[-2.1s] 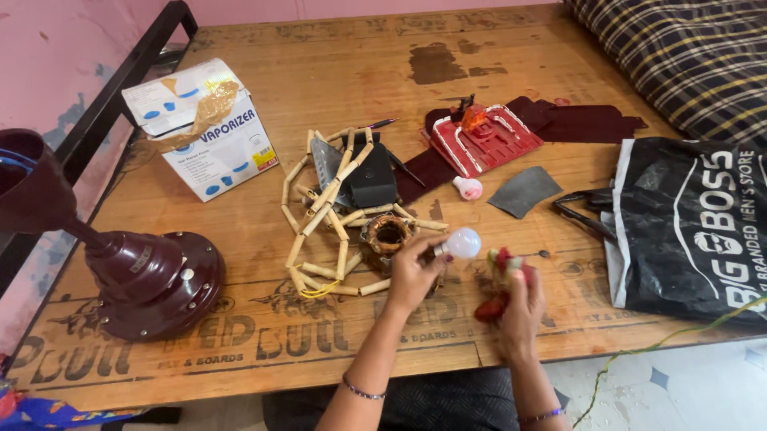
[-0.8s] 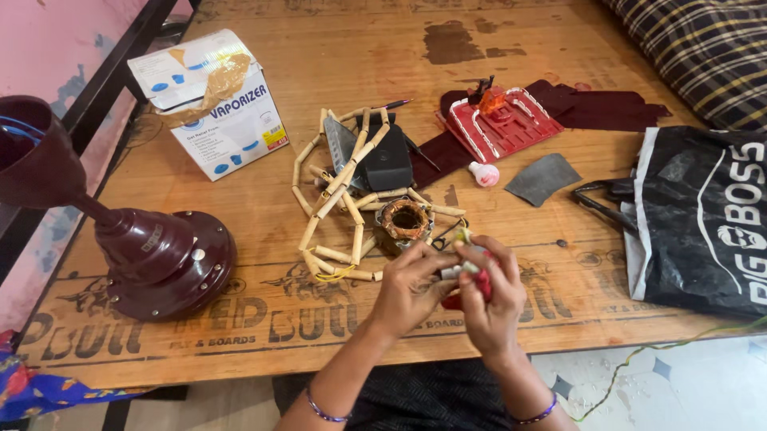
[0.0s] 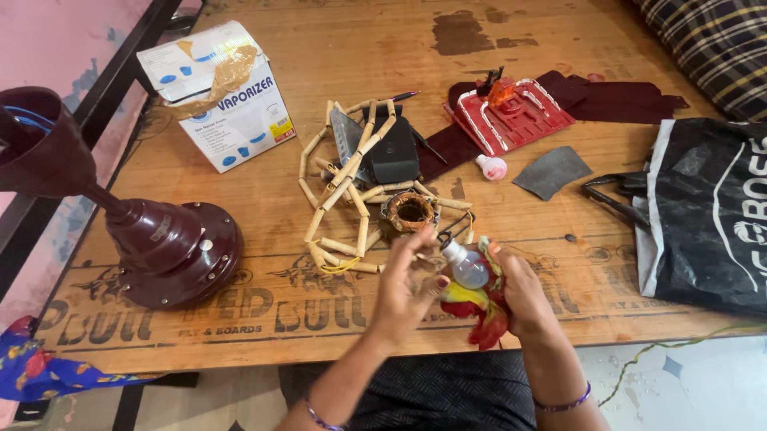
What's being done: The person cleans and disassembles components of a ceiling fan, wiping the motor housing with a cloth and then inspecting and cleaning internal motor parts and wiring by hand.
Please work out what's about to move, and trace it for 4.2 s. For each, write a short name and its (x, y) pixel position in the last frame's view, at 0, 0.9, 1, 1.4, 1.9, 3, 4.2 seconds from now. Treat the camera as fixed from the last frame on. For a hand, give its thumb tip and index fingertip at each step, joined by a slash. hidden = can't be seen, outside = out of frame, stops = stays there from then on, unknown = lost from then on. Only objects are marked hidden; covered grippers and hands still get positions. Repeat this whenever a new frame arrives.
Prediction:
frosted light bulb with metal base: (466, 267) (450, 269) (453, 277) (461, 283) (437, 268) (291, 219) (262, 212)
white bulb with red markings: (493, 168) (493, 168) (493, 168) (493, 168) (493, 168) (493, 168) (508, 164)
red and green patterned cloth: (479, 303) (471, 268) (473, 273) (479, 322) (462, 312) (452, 227) (533, 206)
left hand: (458, 286)/(436, 231) (455, 275)/(450, 253) (457, 281)/(450, 258) (465, 307)/(469, 288) (439, 280)/(443, 258) (302, 214)/(285, 211) (502, 174)/(507, 163)
right hand: (495, 249)/(465, 258) (454, 291)/(465, 255) (468, 291)/(471, 253) (494, 250)/(460, 256) (468, 269)/(454, 291) (452, 205)/(462, 201) (571, 207)/(552, 184)

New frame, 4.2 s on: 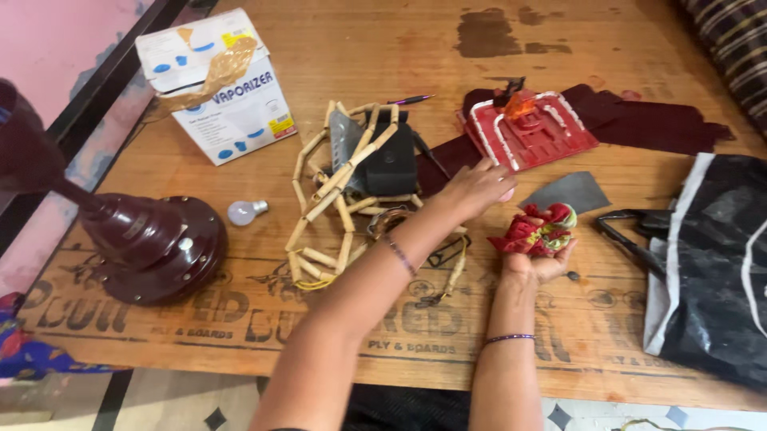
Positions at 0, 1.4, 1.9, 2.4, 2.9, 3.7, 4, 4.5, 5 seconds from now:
white bulb with red markings: (506, 192) hidden (368, 332) (390, 337) (391, 301) (385, 312) (378, 315) (401, 310) (296, 273)
red and green patterned cloth: (537, 232) (413, 305) (411, 306) (428, 362) (419, 340) (443, 306) (424, 323) (445, 316) (431, 315)
left hand: (504, 197)/(511, 185) (391, 287)/(402, 296) (377, 285)/(393, 300) (407, 324)/(402, 298) (390, 274)/(400, 265) (396, 309)/(404, 267) (379, 303)/(392, 269) (426, 328)/(408, 283) (331, 273)/(296, 260)
right hand: (579, 237)/(559, 210) (408, 307)/(409, 279) (393, 328)/(400, 296) (433, 288)/(404, 294) (437, 279)/(432, 279) (455, 290)/(457, 277) (417, 299)/(416, 290) (478, 277)/(463, 273) (430, 289)/(435, 286)

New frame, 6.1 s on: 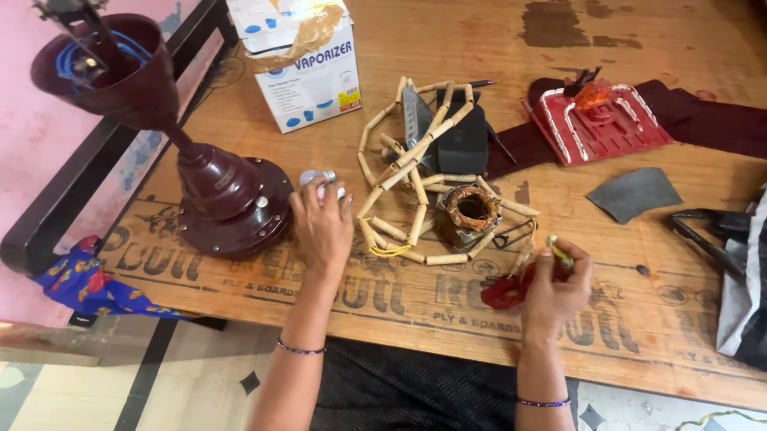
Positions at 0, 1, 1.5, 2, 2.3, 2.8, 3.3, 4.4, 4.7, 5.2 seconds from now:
red and green patterned cloth: (525, 275) (522, 253) (531, 271) (540, 264) (514, 267) (503, 282) (586, 289) (544, 300) (531, 311) (532, 308)
metal motor stator with copper windings: (469, 213) (482, 215) (472, 221) (486, 293) (475, 289) (471, 290) (461, 300) (466, 271) stops
left hand: (351, 199)/(338, 186) (488, 237)/(490, 187) (483, 245)/(482, 194) (491, 304)/(483, 256) (475, 305)/(463, 254) (469, 306)/(453, 254) (464, 343)/(451, 284) (462, 303)/(448, 247) (466, 310)/(457, 279) (469, 310)/(458, 295)
right hand: (545, 249)/(557, 245) (482, 260)/(481, 252) (516, 267)/(516, 247) (547, 268)/(562, 243) (523, 262)/(516, 250) (515, 252)/(505, 234) (604, 274)/(607, 255) (539, 317)/(568, 274) (510, 335)/(530, 288) (512, 330)/(529, 289)

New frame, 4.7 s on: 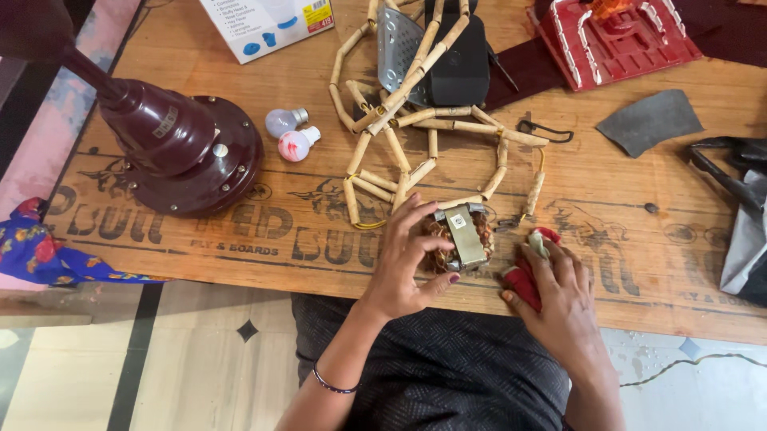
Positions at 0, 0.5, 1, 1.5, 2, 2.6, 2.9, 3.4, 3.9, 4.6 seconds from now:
red and green patterned cloth: (530, 268) (531, 266) (529, 247) (493, 266) (458, 233) (480, 277) (470, 266) (455, 215) (473, 256) (523, 281)
left hand: (459, 275)/(448, 242) (462, 273)/(450, 258) (469, 285)/(430, 203) (466, 283)/(428, 202) (464, 279)/(432, 203) (460, 275)/(437, 209) (459, 279)/(434, 206) (462, 282)/(436, 212) (461, 282)/(437, 215) (473, 272)/(456, 216)
right hand: (506, 294)/(529, 244) (509, 290)/(529, 245) (517, 256)/(521, 218) (490, 279)/(476, 260) (467, 257)/(457, 215) (490, 312)/(478, 267) (486, 273)/(471, 244) (470, 210)/(453, 199) (481, 262)/(471, 251) (519, 287)/(523, 268)

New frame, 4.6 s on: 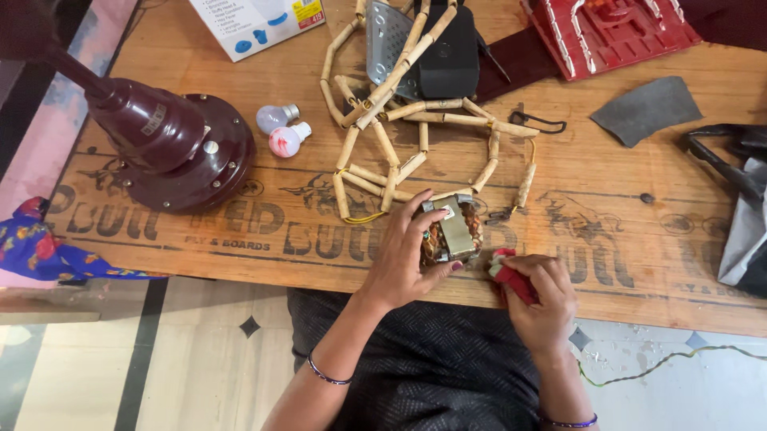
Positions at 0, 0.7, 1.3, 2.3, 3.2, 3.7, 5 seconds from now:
red and green patterned cloth: (512, 275) (509, 275) (445, 209) (454, 256) (449, 210) (464, 263) (474, 222)
metal motor stator with copper windings: (449, 229) (445, 208) (433, 203) (445, 205) (438, 205) (447, 209) (447, 173)
left hand: (461, 267)/(442, 211) (447, 211)/(442, 181) (434, 196)/(442, 177) (432, 190)/(444, 178) (432, 196)/(441, 181) (430, 191)/(441, 181) (460, 185)/(441, 133)
right hand: (509, 281)/(512, 262) (506, 278)/(511, 259) (454, 230)/(447, 195) (459, 270)/(450, 245) (452, 219)/(445, 197) (468, 273)/(457, 249) (473, 230)/(474, 189)

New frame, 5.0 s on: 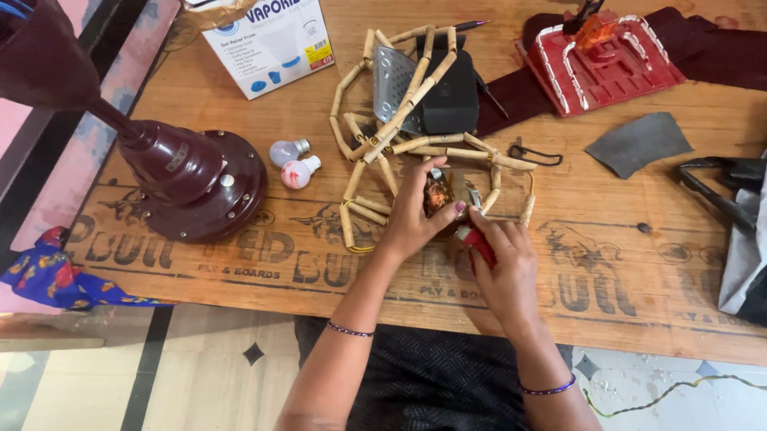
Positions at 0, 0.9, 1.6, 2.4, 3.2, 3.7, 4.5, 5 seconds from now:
red and green patterned cloth: (476, 244) (457, 223) (456, 217) (479, 245) (478, 250) (479, 250) (452, 230) (452, 242)
left hand: (462, 209)/(443, 161) (453, 186)/(454, 174) (439, 185)/(449, 170) (456, 197)/(435, 173) (462, 162)/(449, 174) (462, 164)/(431, 167) (459, 177)/(454, 169) (457, 179)/(453, 173)
right hand: (475, 252)/(475, 213) (455, 230)/(455, 210) (456, 221)/(460, 204) (478, 243)/(482, 228) (471, 234)/(485, 227) (472, 232)/(483, 230) (446, 230)/(448, 213) (443, 253)/(441, 239)

